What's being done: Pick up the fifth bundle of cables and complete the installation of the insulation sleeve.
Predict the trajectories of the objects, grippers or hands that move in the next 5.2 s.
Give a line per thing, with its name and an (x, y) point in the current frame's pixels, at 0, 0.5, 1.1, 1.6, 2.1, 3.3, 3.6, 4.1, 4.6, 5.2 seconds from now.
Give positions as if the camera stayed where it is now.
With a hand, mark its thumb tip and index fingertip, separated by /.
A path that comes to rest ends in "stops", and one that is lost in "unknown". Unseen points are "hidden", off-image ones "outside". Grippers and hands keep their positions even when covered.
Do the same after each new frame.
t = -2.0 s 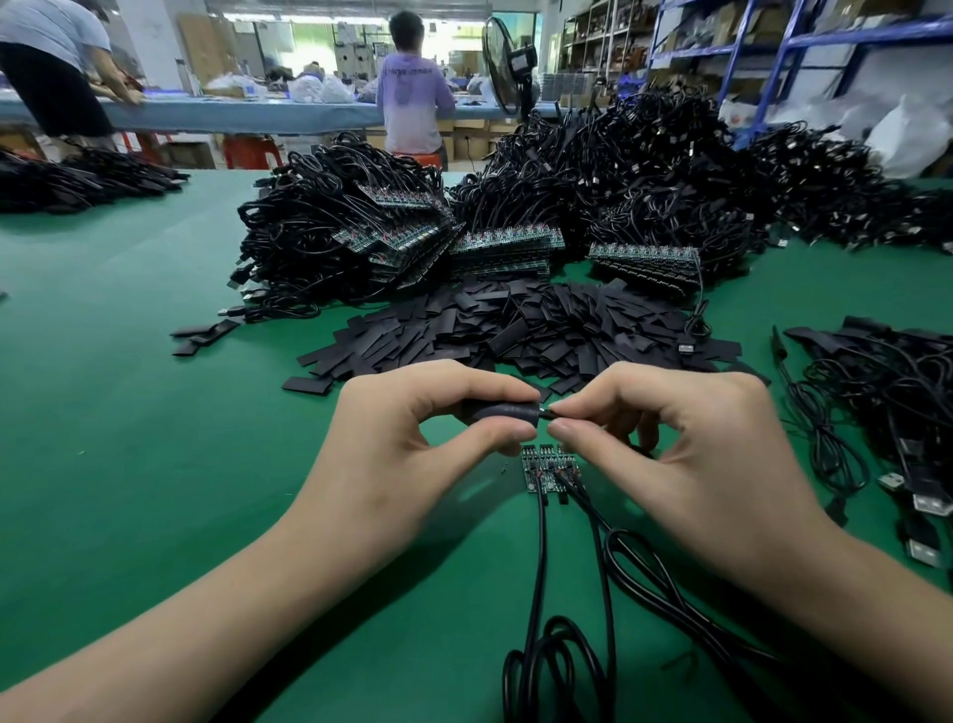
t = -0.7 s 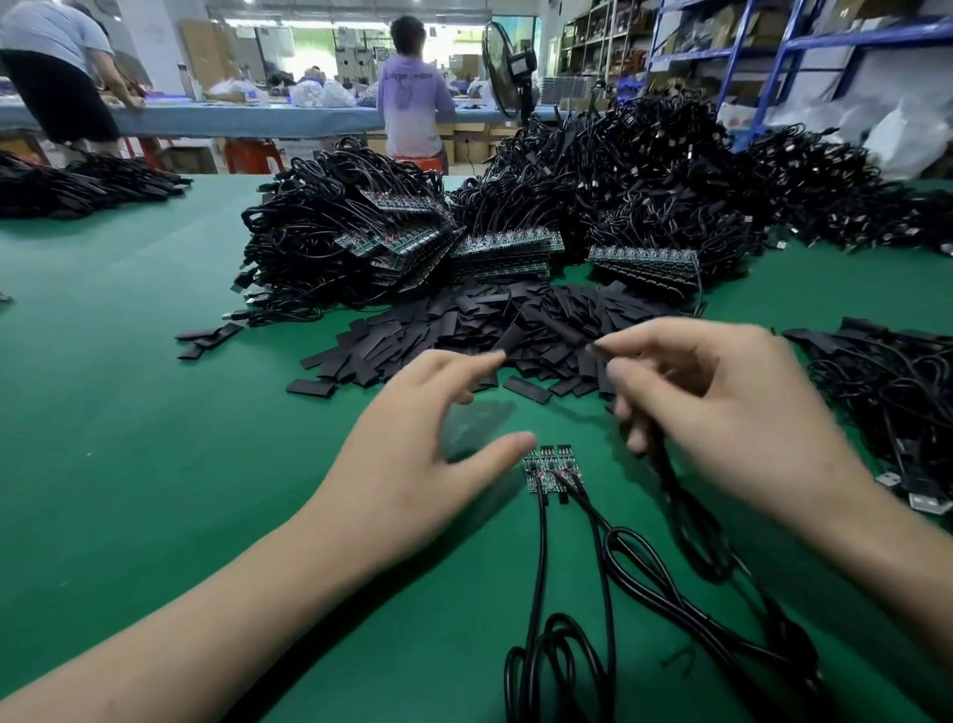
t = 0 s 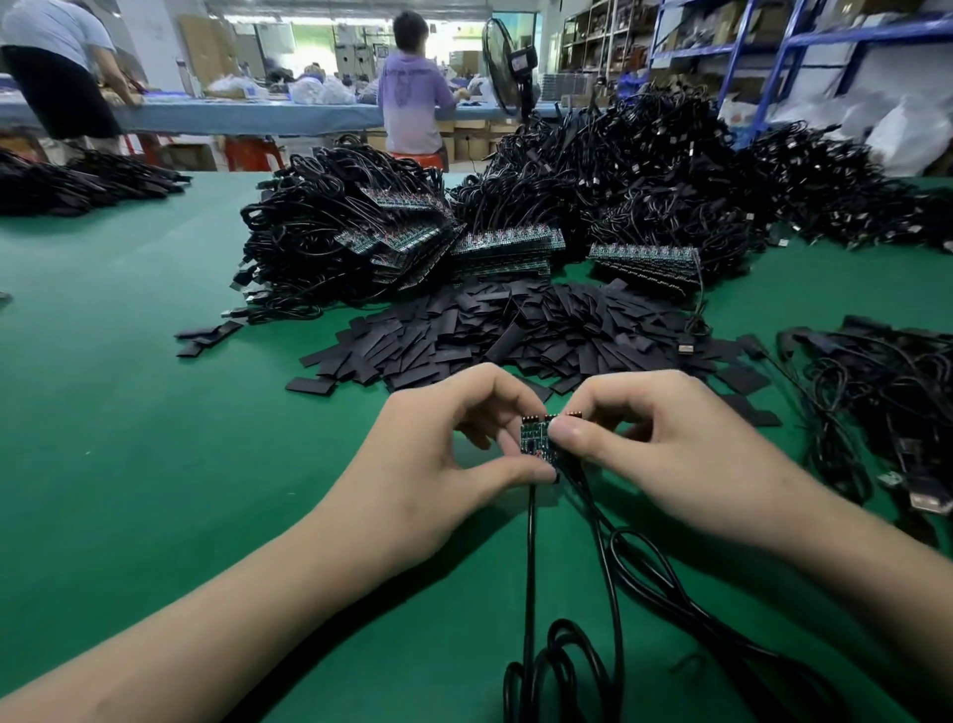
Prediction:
black USB cable with circuit board: (530, 634) (511, 648) (511, 635) (728, 628) (835, 635) (727, 620) (729, 619) stops
black USB cable with circuit board: (615, 634) (613, 655) (605, 650) (626, 655) stops
black insulation sleeve: hidden hidden hidden hidden (406, 396) (521, 435) (527, 441) (496, 399) (507, 427) (510, 435)
left hand: (553, 473)/(540, 421) (540, 454)/(546, 441) (540, 410)/(514, 393) (420, 389)/(422, 353) (428, 402)/(430, 388) (513, 435)/(516, 431) (558, 463)/(548, 427) (501, 413)/(502, 388) (516, 440)/(517, 413) (521, 446)/(521, 420)
right hand: (548, 428)/(559, 456) (549, 437)/(535, 450) (505, 452)/(496, 472) (611, 366)/(601, 398) (624, 465)/(627, 510) (547, 420)/(557, 454) (551, 422)/(538, 447) (572, 407)/(581, 463) (557, 431)/(597, 489) (557, 440)/(603, 495)

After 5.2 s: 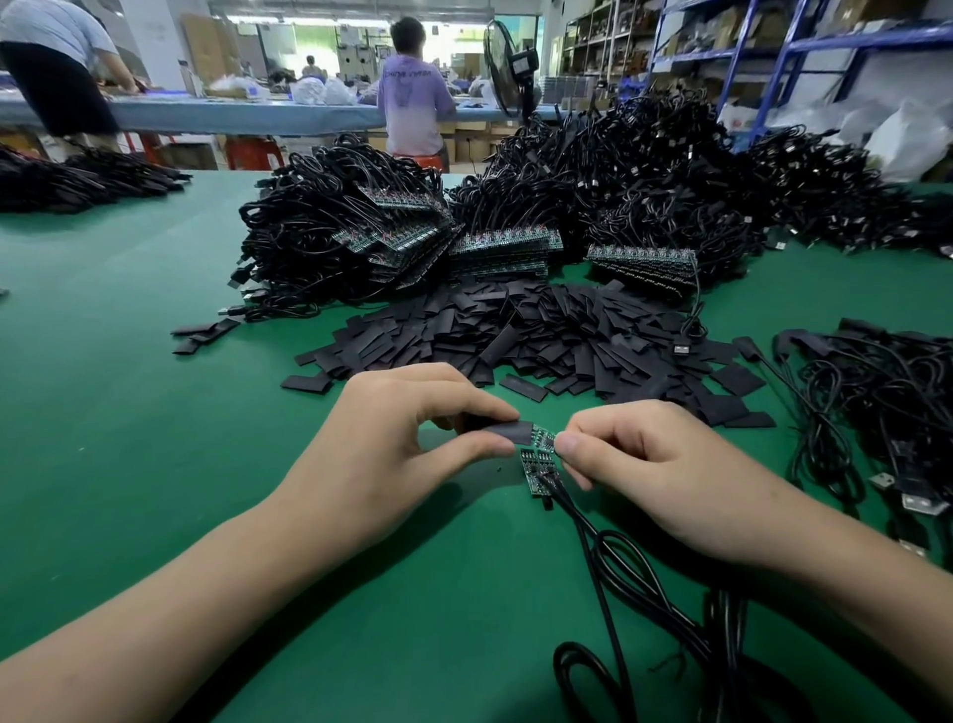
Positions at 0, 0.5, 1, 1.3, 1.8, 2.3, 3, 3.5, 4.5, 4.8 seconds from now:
black USB cable with circuit board: (724, 619) (722, 620) (704, 615) (702, 610) (687, 607) (679, 599) (643, 590) (642, 589) (914, 431) (890, 467)
black USB cable with circuit board: (648, 593) (648, 593) (648, 593) (648, 593) (648, 593) (648, 593) (648, 593) (648, 593) (643, 622) (646, 625)
black USB cable with circuit board: (616, 653) (616, 653) (616, 653) (616, 653) (616, 653) (616, 653) (616, 653) (616, 653) (606, 675) (609, 678)
black insulation sleeve: (503, 432) (514, 451) (499, 417) (507, 429) (502, 422) (503, 417) (508, 372) (504, 373) (784, 303) (772, 332)
left hand: (514, 443)/(514, 417) (541, 463)/(543, 433) (527, 429)/(528, 405) (538, 442)/(537, 418) (532, 431)/(535, 407) (531, 427)/(532, 397) (532, 410)/(498, 333) (520, 413)/(499, 345) (546, 510)/(494, 461) (554, 516)/(502, 453)
right hand: (550, 438)/(595, 493) (543, 448)/(577, 508) (551, 435)/(566, 445) (547, 448)/(562, 455) (548, 439)/(554, 440) (550, 437)/(554, 437) (541, 430)/(524, 410) (544, 423)/(537, 427) (815, 312)/(825, 317) (761, 360)/(805, 381)

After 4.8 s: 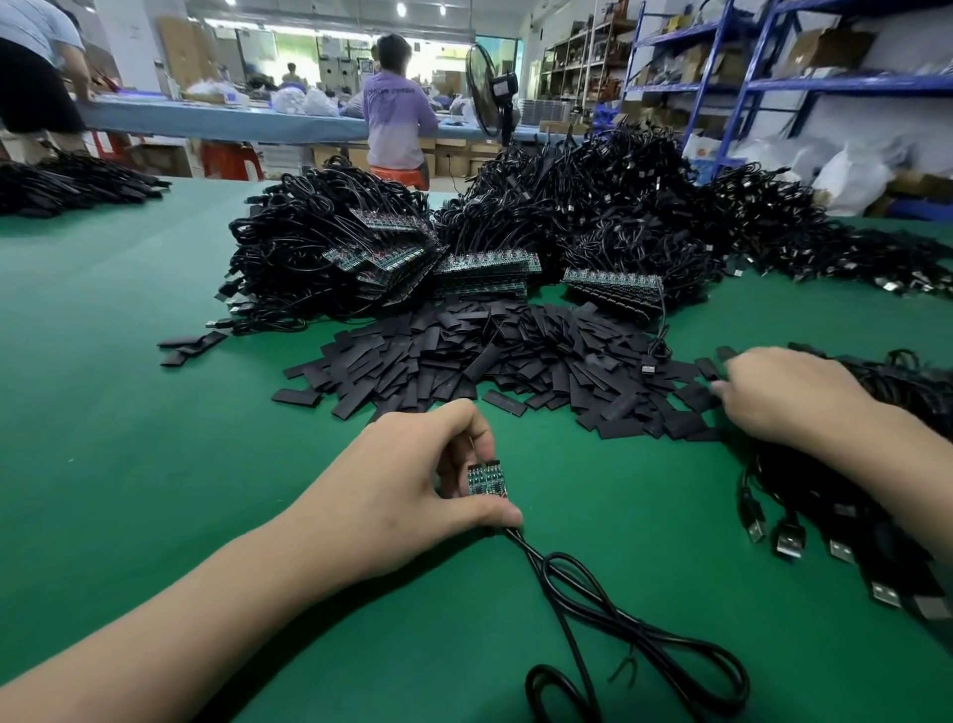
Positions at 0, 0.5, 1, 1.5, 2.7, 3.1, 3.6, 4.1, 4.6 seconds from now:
black USB cable with circuit board: (614, 617) (614, 613) (608, 605) (606, 596) (597, 543) (675, 583) (676, 588) (668, 589) (660, 588)
black USB cable with circuit board: (581, 666) (575, 655) (572, 650) (563, 642) (580, 622) stops
black insulation sleeve: hidden hidden hidden hidden hidden hidden hidden (388, 416) (486, 463)
left hand: (533, 522)/(486, 465) (505, 474)/(500, 436) (505, 465)/(504, 446) (506, 438)/(507, 448) (496, 407)/(489, 420) (412, 406)/(385, 359) (400, 411)/(403, 363) (410, 412)/(384, 413) (514, 464)/(505, 440)
right hand: (717, 379)/(755, 400) (795, 399)/(773, 396) (516, 400)/(531, 446) (500, 418)/(505, 458) (495, 440)/(490, 449) (531, 424)/(552, 451) (523, 428)/(556, 460) (519, 428)/(542, 462) (512, 440)/(524, 466)

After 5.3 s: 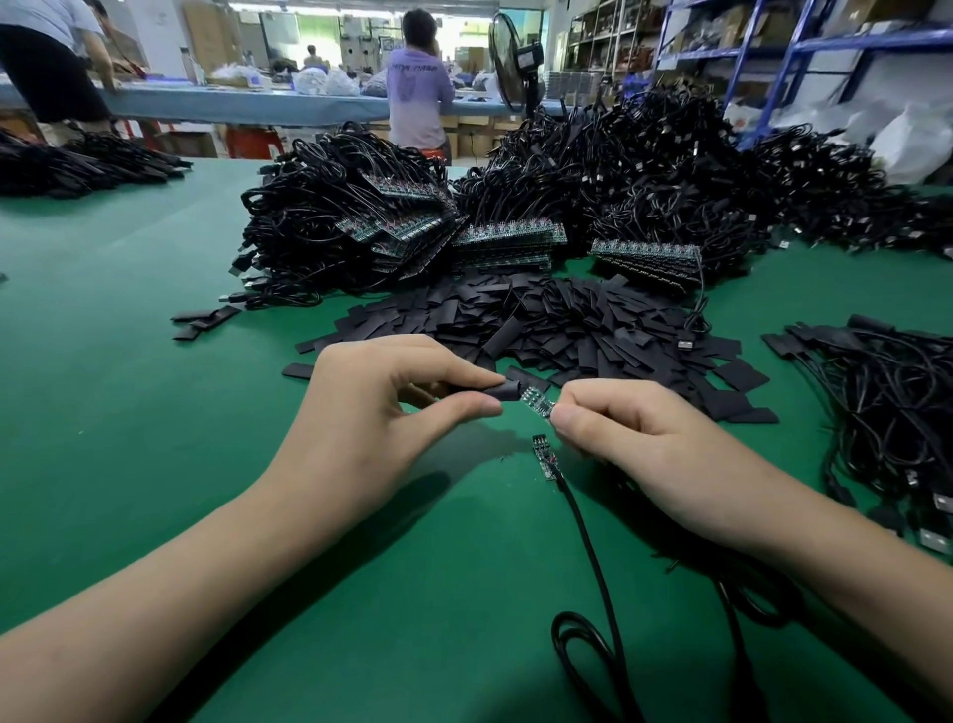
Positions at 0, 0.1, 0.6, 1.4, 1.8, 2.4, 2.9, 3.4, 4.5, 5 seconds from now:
black USB cable with circuit board: (730, 574) (733, 575) (742, 574) (711, 562) (705, 559) (696, 554) (686, 556) (643, 537) hidden hidden
black USB cable with circuit board: (610, 620) (610, 620) (610, 620) (610, 620) (610, 620) (610, 620) (610, 620) (610, 620) (622, 617) (704, 579)
black insulation sleeve: (494, 392) (494, 396) (499, 426) (494, 411) (494, 411) (494, 402) (497, 390) (508, 362) hidden hidden
left hand: (499, 403)/(506, 383) (502, 409)/(506, 389) (503, 426)/(514, 403) (523, 430)/(519, 403) (524, 424)/(523, 401) (526, 414)/(523, 390) (530, 406)/(518, 361) (528, 398)/(498, 317) (566, 458)/(565, 454) (453, 332)/(467, 317)
right hand: (546, 411)/(603, 452) (543, 419)/(605, 458) (548, 431)/(602, 471) (545, 422)/(559, 424) (548, 424)/(564, 421) (556, 412)/(555, 407) (543, 408)/(546, 410) (535, 407)/(523, 401) (586, 376)/(598, 417) unknown

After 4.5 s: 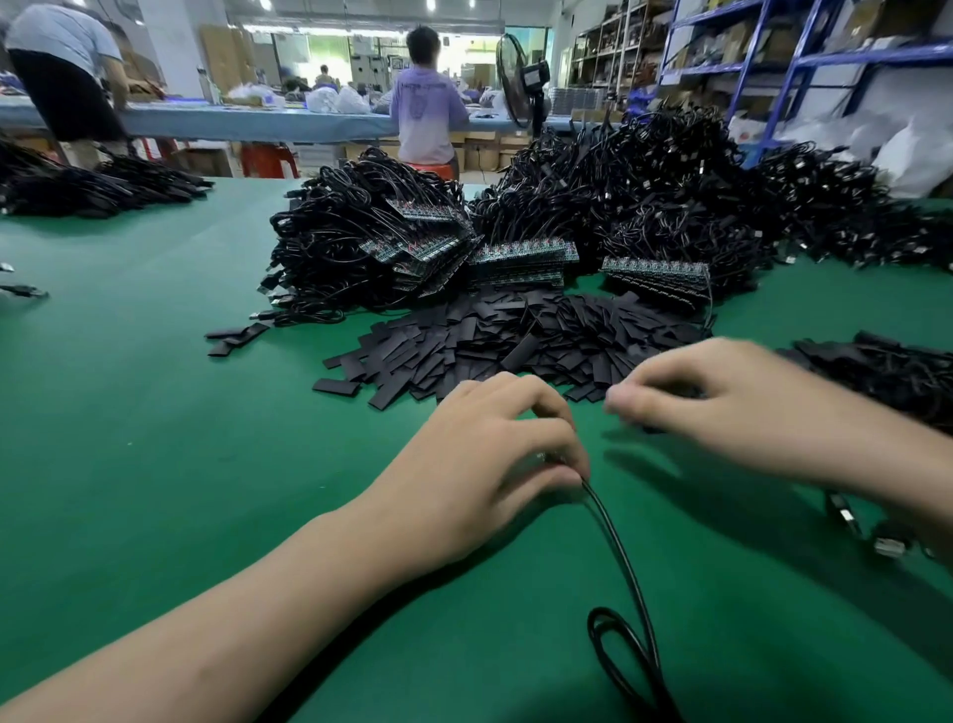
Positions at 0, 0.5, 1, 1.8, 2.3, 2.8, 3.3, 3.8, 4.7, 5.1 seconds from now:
black USB cable with circuit board: (643, 619) (720, 582) (819, 535) (756, 608) (745, 597) (753, 582) (752, 585) (759, 585) (718, 573) (722, 575)
black insulation sleeve: hidden hidden (443, 397) (528, 407) (531, 406) (522, 394) (524, 423) (532, 436) (525, 410) (528, 421)
left hand: (586, 471)/(584, 466) (479, 352)/(490, 338) (458, 393)/(452, 393) (496, 402)/(534, 394) (544, 419)/(539, 386) (530, 410)/(529, 382) (530, 436)/(536, 403) (549, 446)/(549, 416) (538, 421)/(542, 392) (541, 430)/(545, 403)

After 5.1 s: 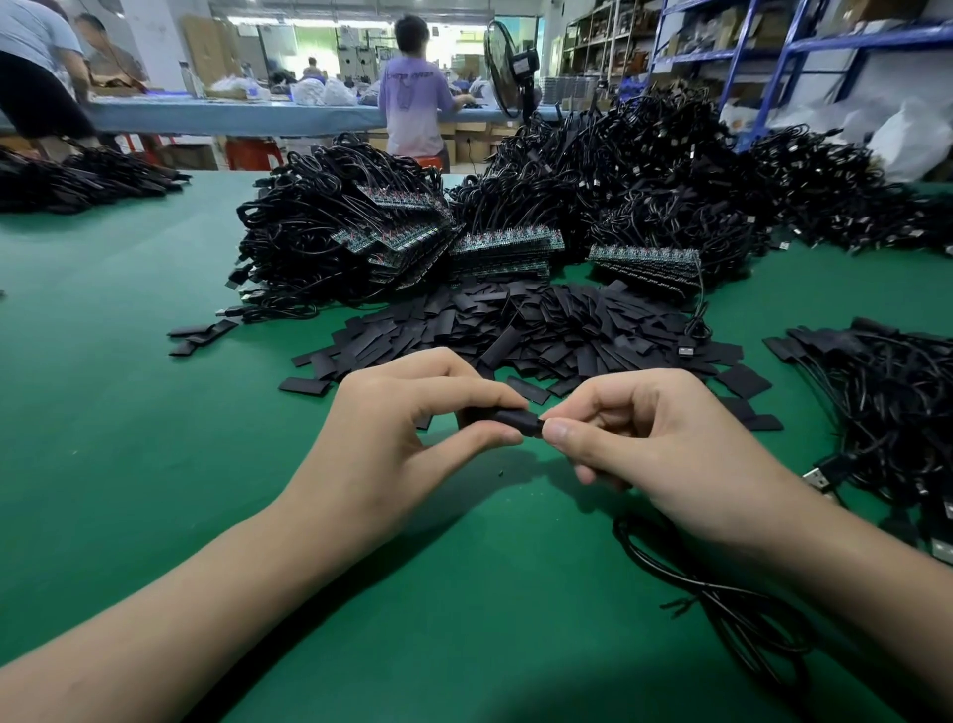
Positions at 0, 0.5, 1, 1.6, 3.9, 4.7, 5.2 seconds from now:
black USB cable with circuit board: (712, 593) (710, 593) (666, 598) (673, 609) hidden hidden hidden
black insulation sleeve: (502, 420) (508, 422) (506, 374) (507, 369) hidden hidden hidden
bundle of black cables on a circuit board strip: (648, 247) (648, 247) (648, 247) (648, 247) (694, 220) hidden hidden
left hand: (516, 430)/(521, 400) (512, 423)/(515, 396) (517, 398)/(491, 333) (526, 405)/(493, 330) (693, 221)/(652, 219) unknown
right hand: (539, 425)/(536, 435) (540, 423)/(538, 440) (545, 417)/(530, 413) (541, 417)/(535, 414) (753, 376)/(754, 330) unknown

